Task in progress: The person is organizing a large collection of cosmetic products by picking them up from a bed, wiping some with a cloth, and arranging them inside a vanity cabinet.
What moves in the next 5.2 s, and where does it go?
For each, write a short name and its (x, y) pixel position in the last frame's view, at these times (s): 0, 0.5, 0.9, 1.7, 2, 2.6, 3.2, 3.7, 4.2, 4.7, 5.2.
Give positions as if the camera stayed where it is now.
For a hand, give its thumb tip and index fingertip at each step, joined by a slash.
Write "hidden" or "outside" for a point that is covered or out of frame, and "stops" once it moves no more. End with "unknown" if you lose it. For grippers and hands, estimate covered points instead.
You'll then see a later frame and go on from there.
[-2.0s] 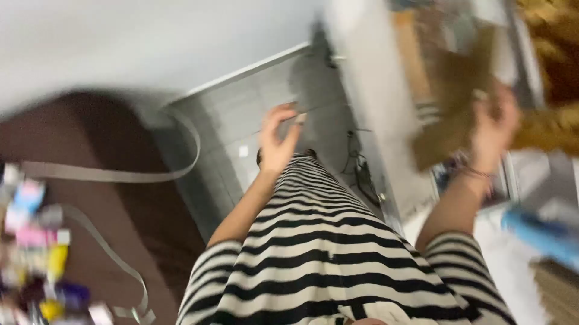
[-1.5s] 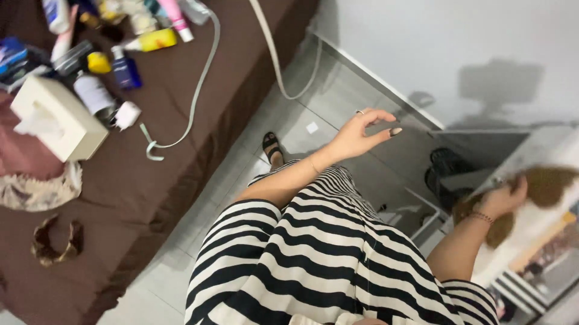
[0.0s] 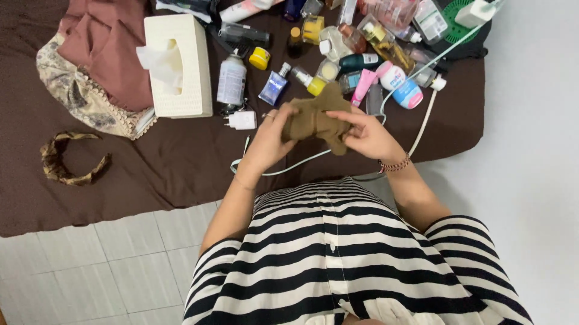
olive-brown cloth: (317, 119) (342, 99) (362, 59) (342, 62) (384, 80) (354, 165) (397, 201) (495, 270) outside outside (418, 324)
black trigger spray bottle: hidden outside outside (338, 21) (364, 88) (377, 153) (413, 200) (450, 299) outside (467, 317) (501, 315)
left hand: (296, 144)/(299, 110) (328, 63)/(329, 49) outside (324, 73)/(321, 41) (342, 98)/(334, 74) (379, 140)/(391, 125) (403, 184)/(415, 163) (441, 272)/(458, 262) (466, 311)/(474, 309) (448, 287)/(458, 282) (492, 276)/(490, 280)
right hand: (347, 139)/(330, 114) (374, 93)/(364, 79) (364, 28)/(357, 23) (335, 51)/(366, 42) (366, 87)/(380, 74) (343, 181)/(365, 165) (400, 222)/(414, 206) (509, 286)/(535, 289) outside outside outside

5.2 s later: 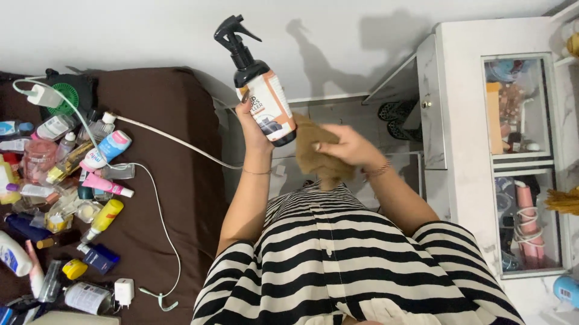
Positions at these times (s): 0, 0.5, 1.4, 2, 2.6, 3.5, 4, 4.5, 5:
olive-brown cloth: (320, 153) (303, 123) (342, 92) (465, 130) (455, 140) (455, 140) (455, 140) (446, 119) (240, 87)
black trigger spray bottle: (264, 95) (289, 107) (351, 103) (443, 58) (537, 15) (560, 4) outside hidden hidden
left hand: (246, 92)/(264, 87) (275, 89)/(290, 92) (336, 87)/(342, 99) (434, 61)/(426, 62) (511, 35)/(516, 9) (483, 35)/(474, 39) (437, 60)/(432, 57) (363, 115)/(360, 111) (196, 133)/(195, 127)
right hand: (314, 149)/(308, 135) (307, 134)/(302, 110) (351, 113)/(355, 87) (473, 120)/(487, 103) (504, 34)/(529, 13) (540, 20)/(570, 15) (479, 90)/(494, 77) (452, 109)/(469, 98) (239, 73)/(237, 60)

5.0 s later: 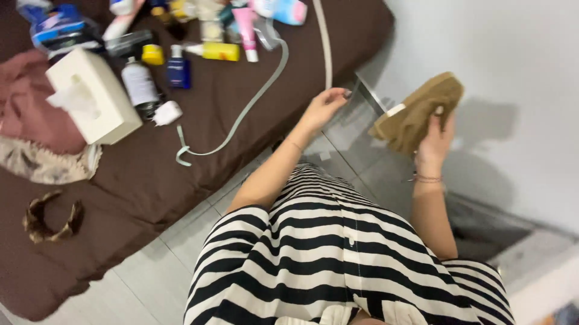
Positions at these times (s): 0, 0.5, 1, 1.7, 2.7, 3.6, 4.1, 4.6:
olive-brown cloth: (418, 114) (269, 61) (246, 48) (196, 63) (243, 13) (185, 40) (172, 30) (166, 2)
white Marina lotion bottle: (122, 5) (122, 5) outside (191, 47) (236, 63) (185, 36) (188, 34) (204, 59)
left hand: (345, 99)/(347, 92) (143, 4)/outside outside/(139, 0) (175, 52)/(207, 47) (241, 64)/(238, 55) (147, 50)/(186, 31) (142, 43)/(188, 44) (191, 53)/(207, 48)
right hand: (438, 110)/(447, 97) (275, 46)/(279, 42) (248, 42)/(253, 47) (209, 85)/(189, 64) (243, 13)/(244, 8) (198, 74)/(183, 44) (191, 63)/(176, 28) (177, 32)/outside

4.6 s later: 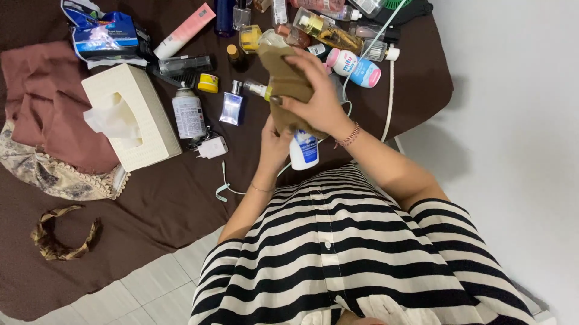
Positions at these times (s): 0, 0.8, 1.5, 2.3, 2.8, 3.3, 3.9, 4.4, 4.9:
olive-brown cloth: (289, 88) (267, 142) (276, 141) (296, 93) stops
white Marina lotion bottle: (300, 135) (205, 98) (210, 78) (474, 193) outside outside outside outside outside
left hand: (289, 129)/(292, 108) (193, 99)/(202, 102) (223, 85)/(184, 83) (474, 197)/(485, 171) (562, 320)/(555, 304) outside outside outside outside
right hand: (276, 101)/(285, 59) (262, 146)/(264, 115) (264, 128)/(269, 111) (457, 201)/(481, 185) outside outside outside outside outside

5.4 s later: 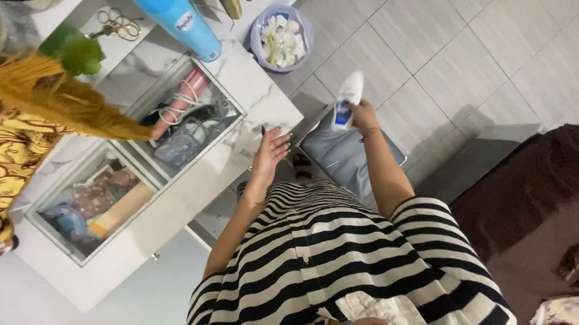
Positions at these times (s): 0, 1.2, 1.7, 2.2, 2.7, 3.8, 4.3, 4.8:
left hand: (265, 131)/(279, 129) (292, 273)/(300, 272) outside outside outside outside outside outside
right hand: (342, 102)/(348, 100) (325, 281)/(331, 269) outside outside outside outside outside outside

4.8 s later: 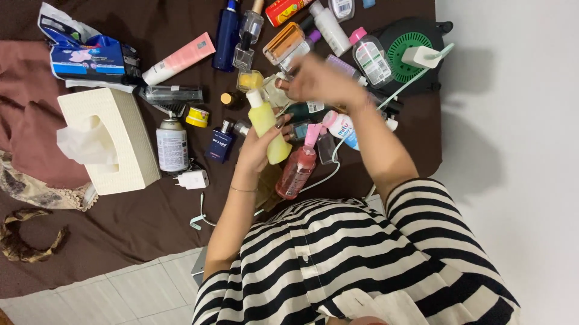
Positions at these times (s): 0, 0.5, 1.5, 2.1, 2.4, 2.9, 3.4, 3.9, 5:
olive-brown cloth: (269, 185) (269, 185) (269, 185) (269, 185) (254, 175) (226, 192) (234, 149) (273, 208) outside
pale yellow bottle with white cap: (269, 130) (255, 130) (259, 133) (233, 148) (195, 183) (225, 168) (253, 189) (270, 229) (411, 289)
left hand: (281, 124)/(279, 111) (267, 125)/(262, 114) (263, 125)/(263, 118) (229, 149)/(230, 136) (171, 192)/(196, 173) (208, 177)/(217, 171) (261, 200)/(233, 176) (267, 242)/(277, 210) (412, 291)/(430, 289)
right hand: (299, 93)/(291, 67) outside unknown

